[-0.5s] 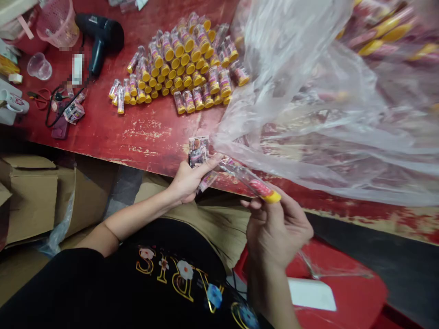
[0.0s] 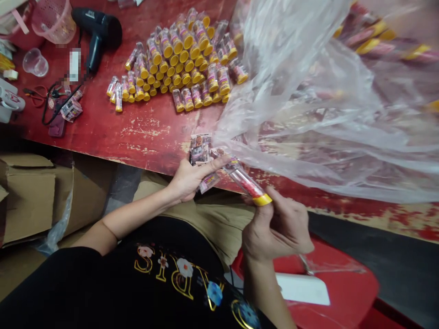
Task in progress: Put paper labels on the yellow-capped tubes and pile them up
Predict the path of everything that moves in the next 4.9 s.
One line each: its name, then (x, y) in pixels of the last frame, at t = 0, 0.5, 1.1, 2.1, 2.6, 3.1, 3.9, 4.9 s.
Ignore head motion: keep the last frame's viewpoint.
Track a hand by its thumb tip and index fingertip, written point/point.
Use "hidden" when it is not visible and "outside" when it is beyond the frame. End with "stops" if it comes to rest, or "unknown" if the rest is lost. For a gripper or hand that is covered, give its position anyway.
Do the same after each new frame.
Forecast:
stack of printed labels: (200, 155) (203, 160) (192, 161) (198, 162) (200, 162) (203, 164) (206, 169) (198, 164)
yellow-capped clear tube: (250, 185) (245, 186) (250, 189) (243, 186) (242, 187) (246, 186) (237, 174) (223, 166)
left hand: (237, 161)/(219, 156) (244, 167)/(226, 164) (220, 155)/(210, 158) (232, 156)/(215, 169) (233, 157)/(217, 168) (237, 162)/(222, 167) (244, 175)/(224, 171) (236, 169)/(219, 161)
right hand: (260, 198)/(269, 189) (254, 200)/(259, 190) (260, 196)/(262, 192) (256, 201)/(259, 192) (250, 204)/(254, 199) (259, 203)/(262, 193) (239, 187)/(252, 177) (229, 180)/(230, 175)

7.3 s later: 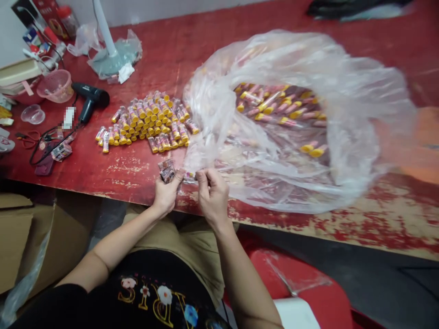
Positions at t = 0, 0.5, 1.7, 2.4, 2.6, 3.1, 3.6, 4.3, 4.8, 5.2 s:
stack of printed labels: (167, 171) (159, 174) (167, 182) (162, 180) (161, 180) (157, 183) (162, 181) (173, 190) (172, 194) (165, 183)
yellow-capped clear tube: hidden hidden (198, 199) (208, 202) (205, 200) (207, 201) (201, 201) (195, 199) (192, 193) (182, 178)
left hand: (186, 168)/(176, 176) (177, 169)/(168, 179) (193, 188)/(186, 186) (184, 180)/(177, 181) (185, 179)/(179, 179) (178, 172)/(168, 183) (183, 176)/(173, 186) (200, 199)/(191, 190) (201, 207)/(190, 194) (186, 185)/(178, 182)
right hand: (199, 172)/(197, 183) (276, 125)/(265, 122) (206, 216)/(201, 208) (210, 213)/(216, 199) (206, 209)/(211, 197) (208, 210)/(214, 198) (207, 216)/(207, 202) (200, 216)/(205, 201) (197, 202)/(201, 199) (190, 183)/(193, 182)

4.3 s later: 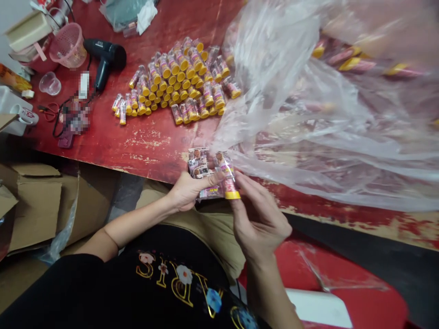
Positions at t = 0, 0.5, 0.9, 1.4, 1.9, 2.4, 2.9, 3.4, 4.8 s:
stack of printed labels: (199, 165) (197, 170) (188, 157) (159, 149) (184, 148) (176, 156) (173, 156) (181, 157) (187, 157)
yellow-capped clear tube: (227, 177) (224, 170) (211, 152) hidden hidden hidden hidden hidden hidden
yellow-capped clear tube: hidden hidden hidden hidden hidden hidden (214, 181) (210, 174) (211, 159)
left hand: (236, 177)/(221, 167) (236, 186)/(219, 171) (217, 160)/(205, 156) (182, 144)/(174, 146) (216, 146)/(200, 140) (208, 150)/(193, 149) (200, 145)/(186, 144) (213, 157)/(200, 145) (217, 164)/(209, 163)
right hand: (230, 197)/(242, 180) (229, 181)/(236, 178) (221, 158)/(224, 156) (368, 75)/(355, 69) (277, 135)/(281, 135) (213, 156)/(212, 158) (211, 190)/(219, 174) (220, 194)/(225, 170) (219, 170)/(222, 165)

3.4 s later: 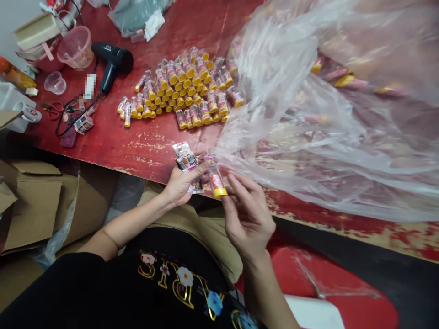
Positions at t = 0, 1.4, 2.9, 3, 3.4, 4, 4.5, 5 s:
stack of printed labels: (186, 160) (193, 161) (183, 151) (192, 152) (196, 150) (196, 159) (192, 152) (203, 158)
yellow-capped clear tube: (215, 178) (216, 163) hidden hidden hidden hidden hidden hidden
yellow-capped clear tube: hidden hidden hidden hidden hidden hidden (284, 161) (258, 185)
large translucent plastic bag of tubes: (342, 105) (342, 105) (385, 97) (385, 99) (400, 96) (357, 99) stops
left hand: (218, 162)/(205, 150) (223, 168)/(213, 168) (207, 146)/(198, 152) (217, 146)/(207, 153) (227, 146)/(211, 154) (228, 151)/(207, 165) (221, 140)/(207, 159) (232, 155)/(218, 164)
right hand: (224, 198)/(230, 175) (223, 174)/(226, 169) (279, 112)/(284, 106) (291, 113)/(303, 99) (240, 169)/(231, 163) (239, 164)/(232, 171) (277, 166)/(287, 150) (255, 195)/(271, 176)

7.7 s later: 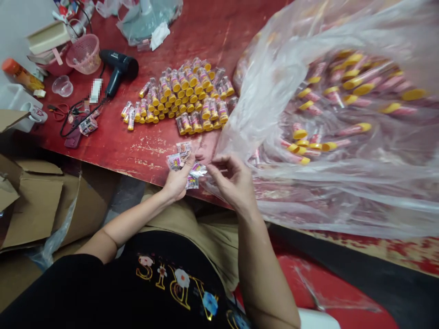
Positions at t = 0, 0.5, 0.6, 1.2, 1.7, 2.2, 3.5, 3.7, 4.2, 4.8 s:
stack of printed labels: (182, 162) (181, 158) (179, 158) (186, 159) (190, 163) (190, 167) (173, 156) (176, 158) (189, 159) (192, 163)
yellow-capped clear tube: hidden hidden hidden (266, 174) (236, 187) (223, 178) hidden hidden hidden hidden
yellow-capped clear tube: (296, 159) (296, 159) (296, 159) (296, 159) (296, 159) (296, 159) (296, 159) (296, 159) (277, 168) (245, 182)
left hand: (205, 149)/(204, 154) (209, 155)/(197, 153) (208, 154)/(195, 151) (214, 151)/(204, 154) (221, 163)/(212, 158) (220, 174)/(214, 155) (187, 143)/(183, 139) (197, 153)/(193, 153) (215, 153)/(207, 153) (216, 157)/(211, 161)
right hand: (203, 165)/(209, 166) (218, 164)/(217, 165) (245, 155)/(239, 157) (249, 180)/(277, 163) (247, 200)/(248, 185) (227, 186)/(231, 181) (185, 158)/(193, 159) (199, 160)/(202, 167) (291, 157)/(303, 161) (245, 189)/(259, 187)

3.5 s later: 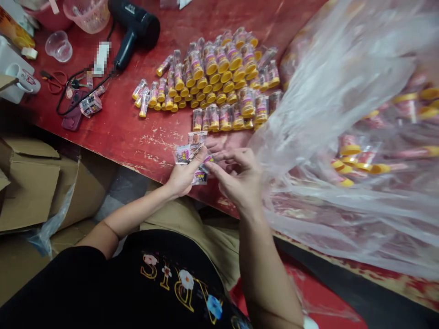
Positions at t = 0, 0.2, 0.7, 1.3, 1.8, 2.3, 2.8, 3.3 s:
stack of printed labels: (193, 155) (197, 160) (215, 164) (217, 169) (223, 178) (213, 172) (187, 152) (196, 166)
yellow-capped clear tube: (338, 179) (338, 179) (321, 191) (295, 211) (262, 198) (246, 182) (233, 120) (238, 107)
left hand: (217, 144)/(207, 136) (227, 158)/(218, 156) (252, 162)/(238, 160) (250, 166)/(242, 170) (276, 198)/(255, 184) (257, 196)/(242, 176) (206, 134)/(205, 133) (225, 158)/(221, 165)
right hand: (210, 161)/(217, 162) (226, 167)/(226, 174) (326, 170)/(344, 179) (290, 217)/(310, 218) (257, 211)/(273, 204) (247, 192)/(258, 194) (241, 127)/(240, 128) (236, 156)/(238, 163)

